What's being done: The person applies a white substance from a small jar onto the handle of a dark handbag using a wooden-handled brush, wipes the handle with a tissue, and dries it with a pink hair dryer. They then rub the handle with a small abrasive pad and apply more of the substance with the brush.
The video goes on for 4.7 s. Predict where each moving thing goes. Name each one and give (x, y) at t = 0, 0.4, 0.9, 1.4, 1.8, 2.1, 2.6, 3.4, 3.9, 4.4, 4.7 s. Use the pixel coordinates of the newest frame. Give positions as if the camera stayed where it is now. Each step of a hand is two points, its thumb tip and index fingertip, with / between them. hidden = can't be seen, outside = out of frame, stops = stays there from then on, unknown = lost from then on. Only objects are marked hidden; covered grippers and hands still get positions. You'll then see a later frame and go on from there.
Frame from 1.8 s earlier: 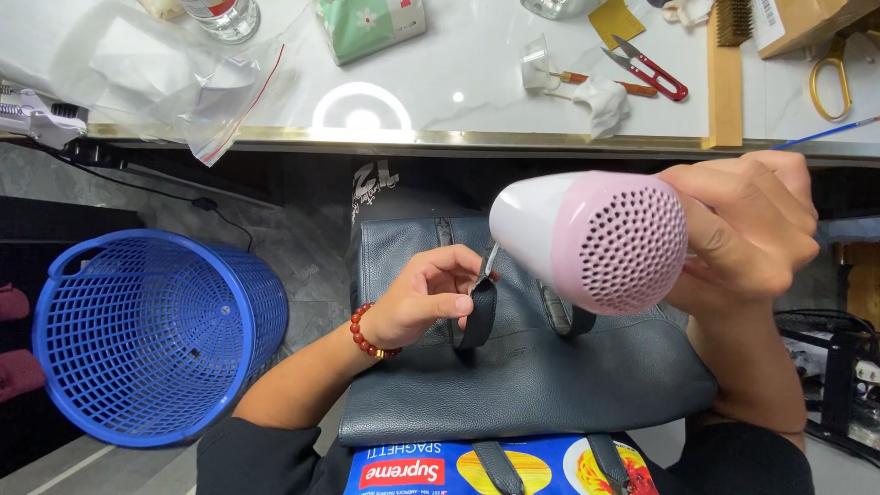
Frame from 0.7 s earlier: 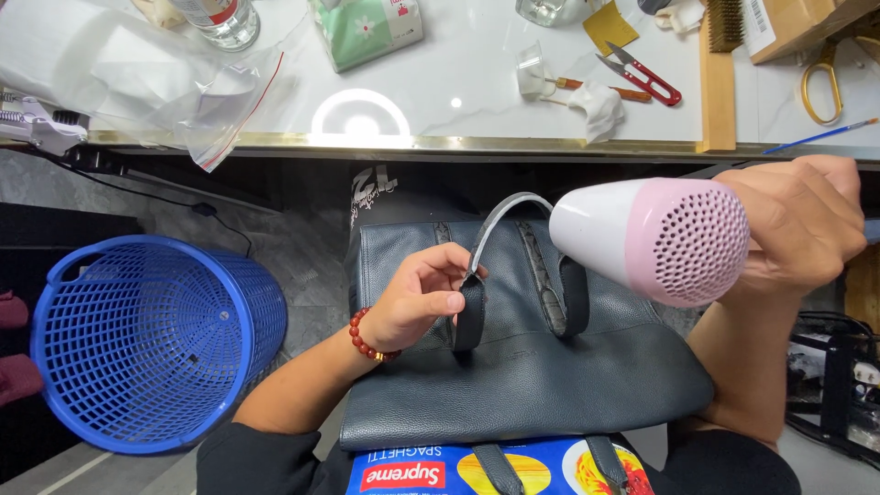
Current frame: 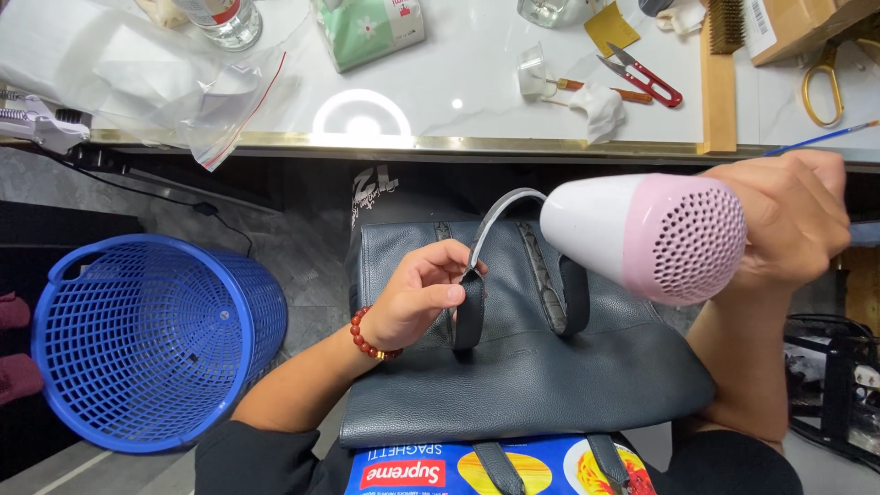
pink and white hair dryer: (643, 234) (574, 243) (592, 214) (671, 192) (681, 206) outside outside outside (869, 151) stops
dark leather handbag: (520, 344) (519, 346) (518, 345) (512, 343) (510, 347) (515, 333) (516, 334) (511, 328) (510, 335) (482, 328) (484, 323)
left hand: (459, 293)/(480, 271) (461, 295)/(477, 270) (460, 294)/(476, 269) (459, 293)/(475, 268) (455, 292)/(471, 268) (468, 312)/(487, 292) (469, 321)/(486, 298) (466, 315)/(486, 293) (477, 315)/(487, 291) (479, 335)/(493, 311) (470, 320)/(488, 302)
right hand: (670, 195)/(697, 186) (595, 206)/(625, 182) (604, 198)/(639, 174) (683, 180)/(725, 161) (683, 194)/(724, 171) (780, 185)/(861, 154) outside outside (615, 260)/(623, 195) (568, 294)/(566, 246) (600, 294)/(584, 262)

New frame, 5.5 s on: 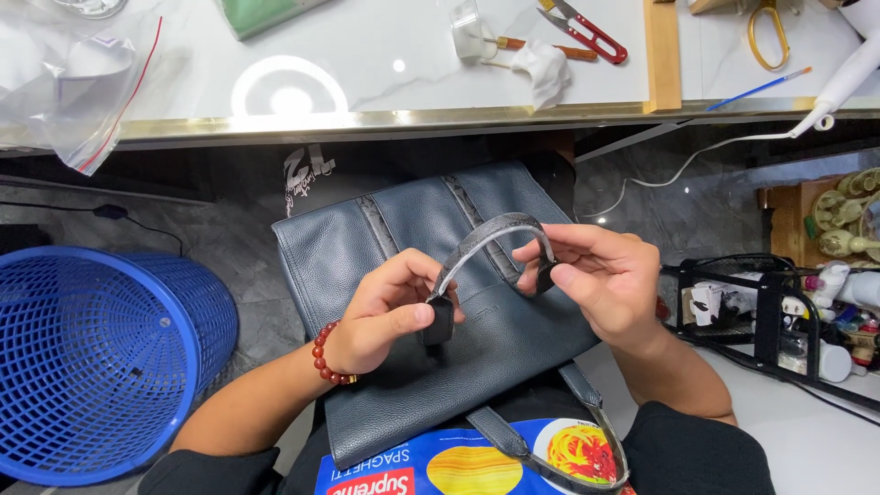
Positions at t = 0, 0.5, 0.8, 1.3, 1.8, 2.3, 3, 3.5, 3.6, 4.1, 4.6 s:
dark leather handbag: (443, 311) (446, 312) (447, 314) (455, 307) (460, 297) (489, 327) stops
wooden-handled applicator brush: (543, 48) (543, 48) (543, 48) (543, 48) (543, 48) (543, 48) (510, 34) (528, 20) (528, 12) outside outside
small clear plastic cup: (472, 36) (472, 36) (472, 36) (472, 36) (472, 36) (472, 36) (472, 36) (455, 14) (452, 14) (446, 21) (446, 20)
left hand: (427, 312)/(445, 289) (414, 272)/(436, 255) (415, 257)/(438, 244) (450, 296)/(462, 273) (446, 269)/(451, 246) (497, 192)/(499, 173) (426, 18)/outside (456, 44)/outside (451, 42)/outside (445, 39)/outside (447, 40)/outside
right hand: (560, 268)/(541, 227) (535, 289)/(528, 294) (536, 281)/(530, 291) (545, 263)/(534, 266) (563, 378)/(536, 349) (656, 476)/(592, 426) (542, 32)/(534, 11) (550, 12)/outside (553, 5)/outside outside outside

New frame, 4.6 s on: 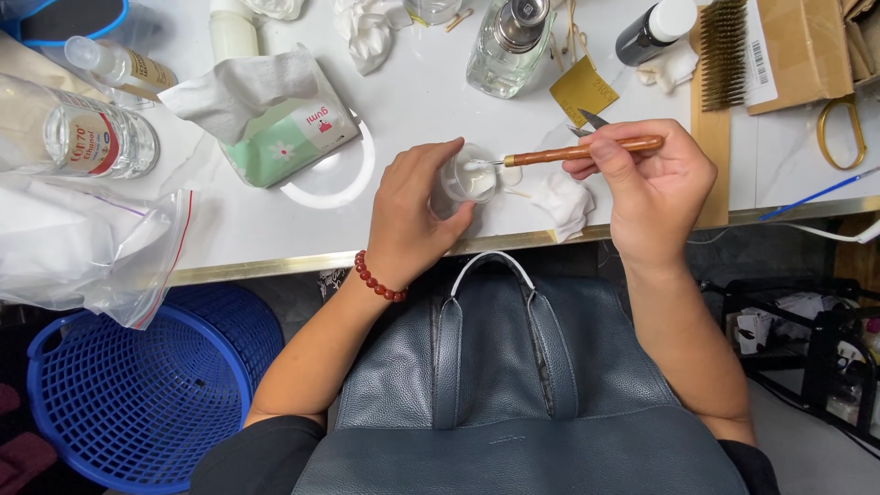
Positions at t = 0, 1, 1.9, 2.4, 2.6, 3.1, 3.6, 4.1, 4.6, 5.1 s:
wooden-handled applicator brush: (567, 153) (582, 152) (583, 147) (582, 154) (572, 154) (574, 153) (573, 163) (588, 156) (579, 137) (619, 134)
small clear plastic cup: (469, 176) (475, 175) (470, 171) (458, 165) (458, 167) (467, 169) (469, 169) (470, 171) (468, 169) (456, 164)
left hand: (468, 207)/(458, 143) (477, 205)/(457, 143) (472, 200)/(450, 134) (461, 195)/(437, 121) (459, 198)/(434, 119) (464, 199)/(446, 138) (467, 200)/(450, 139) (469, 199)/(451, 140) (471, 196)/(449, 138) (462, 193)/(438, 127)
right hand: (603, 143)/(610, 138) (635, 122)/(632, 140) (644, 128)/(638, 135) (641, 138)/(635, 139) (630, 139)/(627, 140) (630, 136)/(627, 138) (635, 137)/(629, 153) (659, 128)/(629, 150) (645, 144)/(639, 154) (645, 175)/(636, 158)

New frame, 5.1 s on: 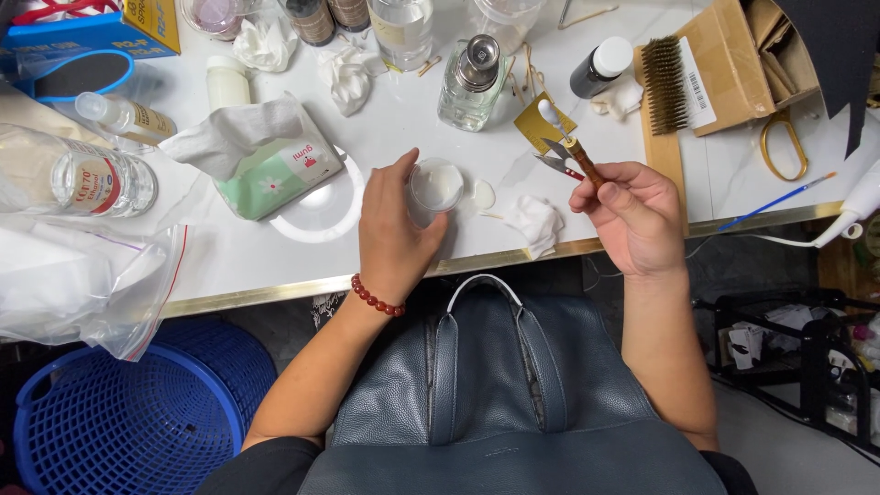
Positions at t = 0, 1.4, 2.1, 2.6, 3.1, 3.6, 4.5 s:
wooden-handled applicator brush: (577, 151) (350, 191) (407, 171) (374, 188) (358, 195) (353, 198) (387, 196)
small clear plastic cup: (436, 186) (433, 188) (434, 191) (417, 200) (413, 199) (410, 198) (427, 219)
yellow and grey sandpaper piece: (542, 122) (542, 122) (522, 162) (528, 186) (564, 205) (538, 222) (489, 184)
left hand: (443, 212)/(416, 153) (398, 215)/(391, 195) (451, 223)/(412, 164) (439, 228)/(396, 171) (437, 227)/(384, 175) (435, 224)/(382, 178) (445, 241)/(408, 189)
right hand: (607, 187)/(598, 171) (544, 143)/(562, 98) (521, 156)/(521, 133) (538, 181)/(540, 169) (570, 191)/(572, 185) (545, 206)/(549, 205) (506, 170)/(496, 166)

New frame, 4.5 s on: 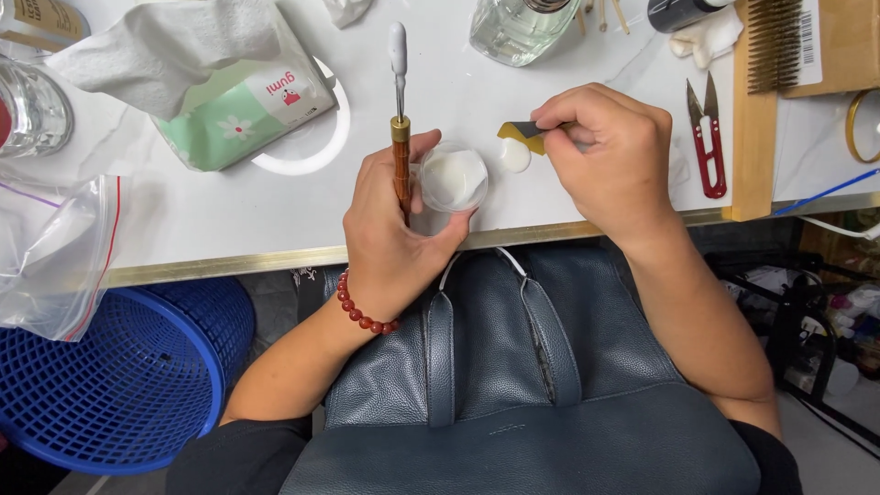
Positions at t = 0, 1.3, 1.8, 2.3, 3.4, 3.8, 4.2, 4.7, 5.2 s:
wooden-handled applicator brush: (400, 142) (417, 145) (406, 147) (393, 143) (366, 137) (366, 135) (322, 146) (318, 146) (312, 147)
small clear plastic cup: (452, 179) (463, 183) (470, 185) (459, 196) (445, 196) (447, 186) (413, 171) (415, 167) (404, 166)
yellow and grey sandpaper piece: (524, 135) (513, 178) (492, 201) (492, 218) (504, 227) (571, 181) (542, 120) (520, 147) (508, 165)
left hand: (467, 206)/(431, 136) (473, 215)/(439, 136) (481, 221)/(442, 140) (474, 234)/(444, 151) (458, 229)/(408, 200) (461, 225)/(426, 157) (434, 208)/(388, 139) (435, 204)/(383, 137) (425, 201)/(370, 138)
right hand: (551, 120)/(542, 114) (548, 157)/(553, 154) (519, 184)/(512, 191) (522, 209)/(520, 220) (534, 215)/(530, 228) (606, 159)/(612, 168) (567, 120)/(564, 102) (556, 133)/(538, 125) (541, 155)/(528, 153)

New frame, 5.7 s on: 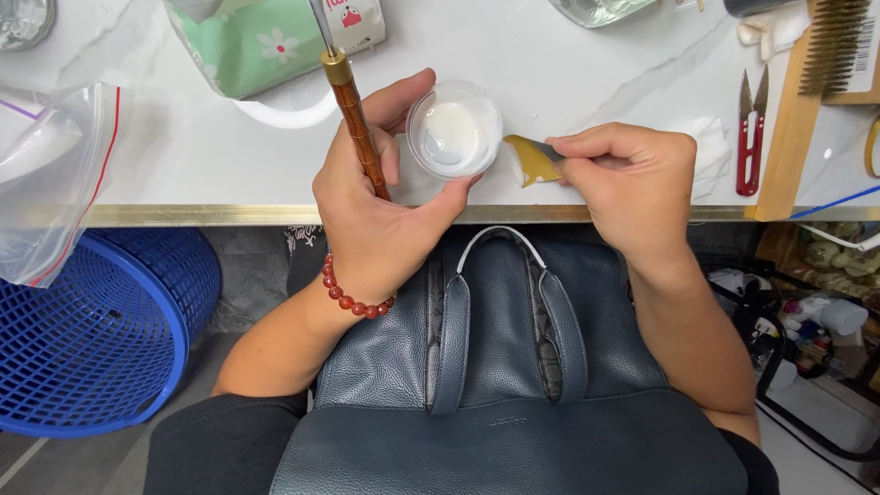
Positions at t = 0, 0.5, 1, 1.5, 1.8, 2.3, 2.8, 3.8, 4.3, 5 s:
wooden-handled applicator brush: (345, 94) (429, 102) (429, 103) (428, 110) (404, 99) (367, 86) (335, 95) (355, 87) (434, 101) (435, 158)
small clear plastic cup: (454, 131) (501, 166) (506, 172) (502, 171) (477, 146) (459, 123) (447, 122) (457, 127) (504, 166) (497, 174)
yellow and grey sandpaper piece: (535, 159) (581, 158) (543, 208) (578, 189) (599, 140) (590, 106) (516, 143) (555, 172) (538, 193) (584, 181)
left hand: (469, 173)/(417, 90) (499, 204)/(475, 112) (500, 218)/(483, 148) (502, 213)/(487, 114) (488, 187)/(458, 96) (471, 160)/(431, 69) (459, 166)/(406, 136) (470, 172)/(426, 103) (500, 211)/(490, 115) (492, 207)/(477, 123)
right hand: (564, 153)/(556, 139) (621, 150)/(627, 150) (576, 221)/(573, 218) (617, 178)/(615, 190) (630, 137)/(645, 120) (612, 88)/(614, 76) (554, 128)/(531, 131) (587, 148)/(570, 136) (587, 179)/(578, 184) (625, 167)/(623, 172)

